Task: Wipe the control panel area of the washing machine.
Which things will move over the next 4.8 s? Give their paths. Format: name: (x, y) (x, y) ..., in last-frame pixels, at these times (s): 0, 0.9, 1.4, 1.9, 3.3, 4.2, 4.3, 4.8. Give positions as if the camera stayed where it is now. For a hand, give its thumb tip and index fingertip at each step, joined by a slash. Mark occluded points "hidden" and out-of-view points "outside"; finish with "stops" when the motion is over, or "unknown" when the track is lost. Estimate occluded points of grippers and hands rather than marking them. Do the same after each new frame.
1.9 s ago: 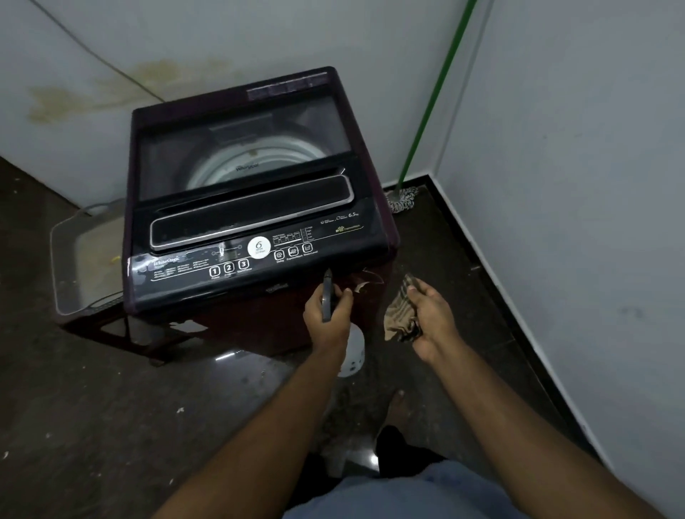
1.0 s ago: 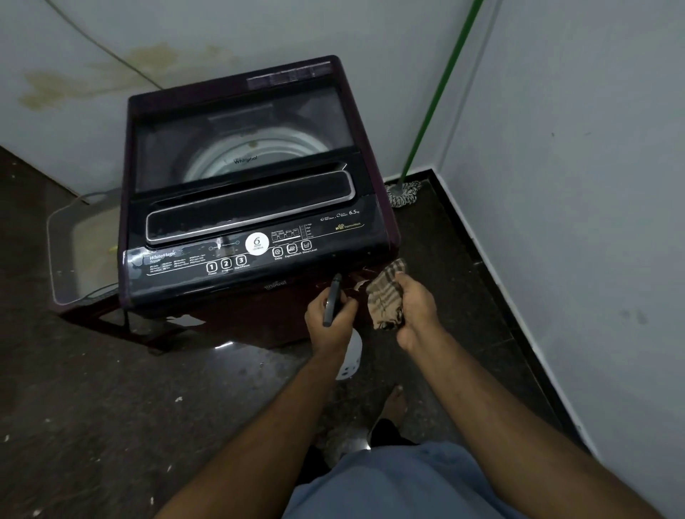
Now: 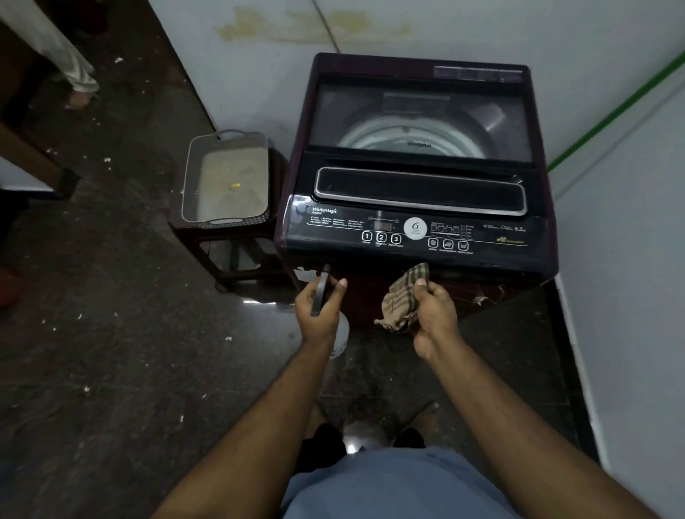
white spray bottle with dark trigger: (338, 334) (326, 342) (409, 340) (460, 342) (261, 350) (378, 348) (402, 348) (476, 361)
brown checked cloth: (404, 300) (395, 294) (474, 302) (536, 295) (302, 231) (402, 249) (432, 248) (566, 260)
left hand: (342, 283)/(339, 293) (339, 296)/(336, 305) (435, 295)/(427, 303) (476, 305)/(479, 302) (271, 301)/(273, 302) (388, 300)/(391, 303) (415, 300)/(418, 303) (486, 312)/(493, 316)
right hand: (416, 283)/(412, 282) (410, 278)/(407, 279) (493, 285)/(491, 289) (549, 286)/(568, 278) (286, 265)/(290, 229) (413, 278)/(382, 259) (436, 279)/(409, 257) (536, 292)/(569, 242)

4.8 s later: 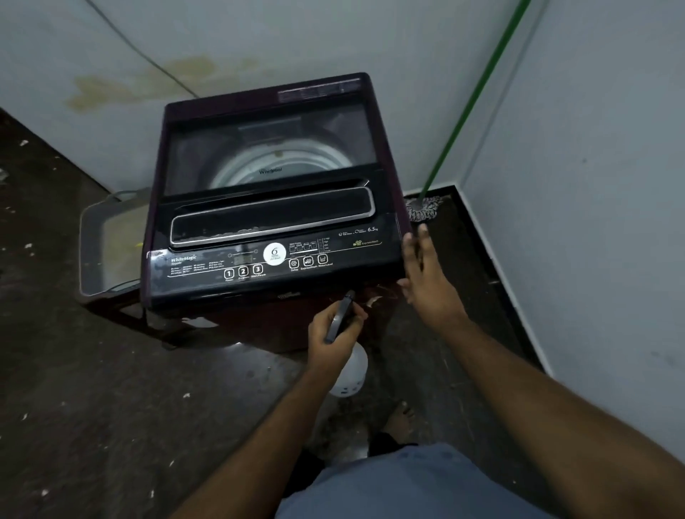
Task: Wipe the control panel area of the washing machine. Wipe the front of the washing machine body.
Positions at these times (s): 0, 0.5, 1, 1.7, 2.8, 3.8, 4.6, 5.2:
white spray bottle with dark trigger: (352, 369) (304, 384) (159, 416) (141, 409) (356, 380) (309, 456) (328, 452) (347, 418)
brown checked cloth: (416, 248) (325, 296) (165, 291) (129, 320) (409, 325) (372, 378) (376, 370) (382, 347)
left hand: (356, 317)/(361, 320) (313, 331)/(316, 334) (162, 359)/(166, 358) (150, 353)/(153, 346) (368, 320)/(357, 340) (323, 377)/(320, 392) (338, 371)/(335, 387) (349, 351)/(349, 361)
right hand: (405, 284)/(409, 232) (341, 268)/(354, 286) (201, 275)/(162, 283) (118, 301)/(115, 311) (416, 303)/(399, 314) (380, 352)/(363, 355) (382, 347)/(367, 346) (384, 342)/(393, 320)

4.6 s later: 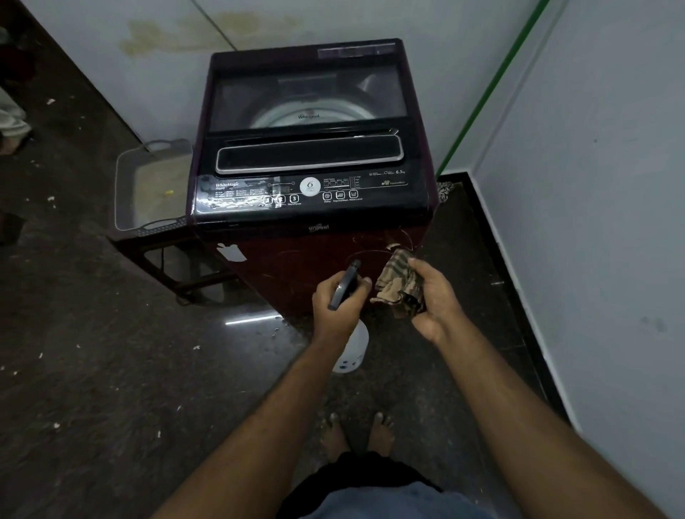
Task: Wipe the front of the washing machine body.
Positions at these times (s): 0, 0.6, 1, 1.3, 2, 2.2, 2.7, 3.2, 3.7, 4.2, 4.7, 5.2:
white spray bottle with dark trigger: (352, 347) (365, 334) (359, 308) (352, 303) (359, 309) (358, 308) (353, 310) (368, 306) (371, 304) (359, 309) (332, 307) (314, 310)
brown checked cloth: (398, 282) (401, 275) (389, 269) (379, 266) (384, 256) (383, 251) (385, 252) (391, 273) (400, 276) (398, 268) (359, 254) (340, 243)
left hand: (366, 280)/(361, 296) (370, 277)/(370, 286) (365, 258)/(361, 271) (359, 260)/(356, 273) (371, 267)/(369, 273) (370, 266)/(367, 272) (365, 268)/(363, 275) (385, 264)/(382, 274) (391, 261)/(386, 270) (366, 266)/(362, 278) (326, 265)/(326, 274) (302, 269)/(302, 279)
right hand: (406, 261)/(391, 263) (404, 269)/(413, 251) (385, 275)/(392, 255) (378, 272)/(382, 258) (376, 262)/(379, 252) (375, 256)/(377, 247) (375, 257)/(377, 248) (384, 272)/(387, 264) (396, 276)/(400, 267) (393, 268)/(396, 260) (356, 256)/(355, 247) (337, 251)/(332, 242)

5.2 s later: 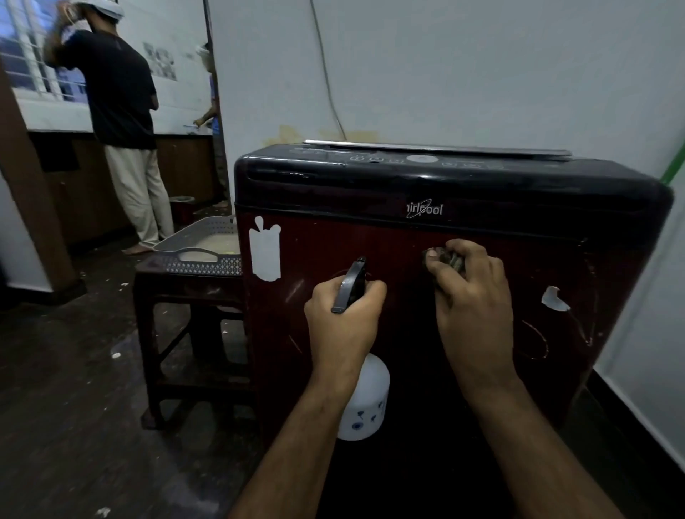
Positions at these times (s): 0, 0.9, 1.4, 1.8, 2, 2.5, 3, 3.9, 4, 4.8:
white spray bottle with dark trigger: (366, 394) (314, 397) (326, 411) (327, 435) (336, 439) (365, 449) (428, 462) (535, 441) (538, 429) (440, 423)
brown checked cloth: (451, 261) (455, 265) (450, 266) (449, 265) (450, 266) (450, 278) (523, 328) (640, 300) (627, 269) (522, 226)
left hand: (371, 285)/(364, 308) (295, 294)/(298, 315) (314, 311)/(309, 335) (321, 334)/(316, 362) (336, 345)/(325, 371) (372, 352)/(362, 371) (450, 366)/(434, 388) (568, 315)/(570, 338) (570, 296)/(579, 319) (471, 287)/(479, 309)
right hand: (441, 283)/(436, 258) (441, 282)/(442, 258) (433, 282)/(434, 257) (431, 277)/(433, 259) (430, 277)/(432, 259) (429, 301)/(436, 263) (500, 342)/(518, 308) (609, 310)/(637, 274) (588, 288)/(615, 248) (498, 259)/(482, 229)

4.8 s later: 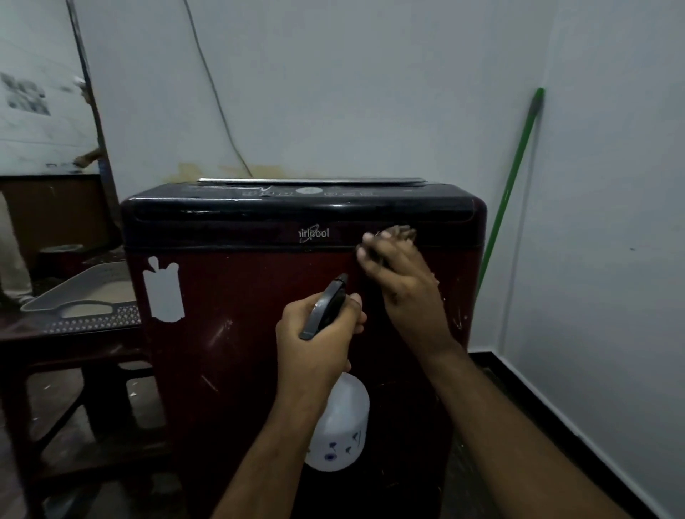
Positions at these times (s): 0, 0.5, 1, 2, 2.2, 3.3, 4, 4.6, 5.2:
white spray bottle with dark trigger: (341, 418) (322, 408) (397, 405) (305, 395) (283, 409) (178, 435) (147, 472) (184, 474) (193, 514)
brown checked cloth: (392, 240) (407, 252) (471, 214) (342, 211) (361, 198) (201, 242) (150, 244) (260, 294) (223, 272)
left hand: (354, 295)/(362, 312) (335, 288)/(343, 308) (414, 289)/(419, 309) (310, 281)/(314, 303) (290, 291)/(295, 317) (178, 303)/(184, 333) (150, 335)/(153, 365) (188, 357)/(182, 386) (185, 387)/(186, 421)
right hand: (379, 269)/(363, 246) (399, 281)/(379, 254) (458, 242)/(450, 207) (329, 245)/(310, 217) (343, 229)/(327, 199) (199, 291)/(171, 267) (138, 296)/(121, 279) (257, 333)/(234, 315) (215, 312)/(191, 292)

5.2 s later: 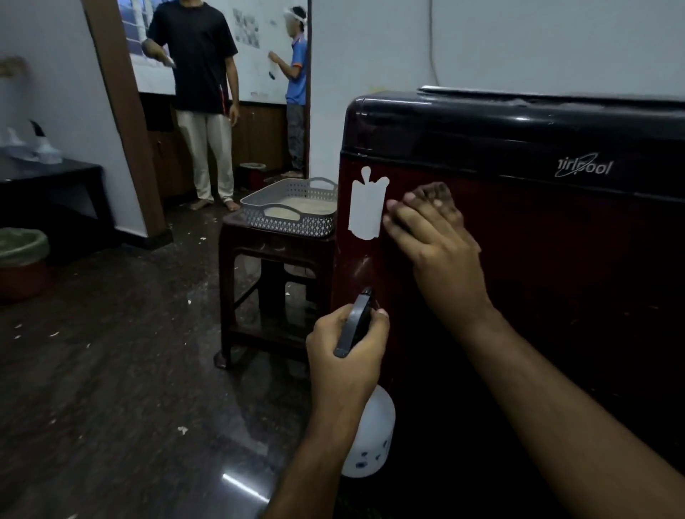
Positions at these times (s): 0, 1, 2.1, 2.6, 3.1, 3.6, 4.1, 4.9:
white spray bottle with dark trigger: (371, 428) (323, 423) (351, 441) (357, 432) (353, 428) (383, 413) (521, 471) (606, 500)
brown checked cloth: (432, 198) hidden (433, 257) (392, 301) (364, 322) (413, 300) (615, 360) (661, 361)
left hand: (378, 307)/(372, 339) (330, 324)/(326, 357) (365, 359)/(348, 383) (355, 353)/(355, 380) (345, 350)/(349, 376) (375, 325)/(378, 355) (543, 364)/(524, 395) (632, 385)/(618, 420)

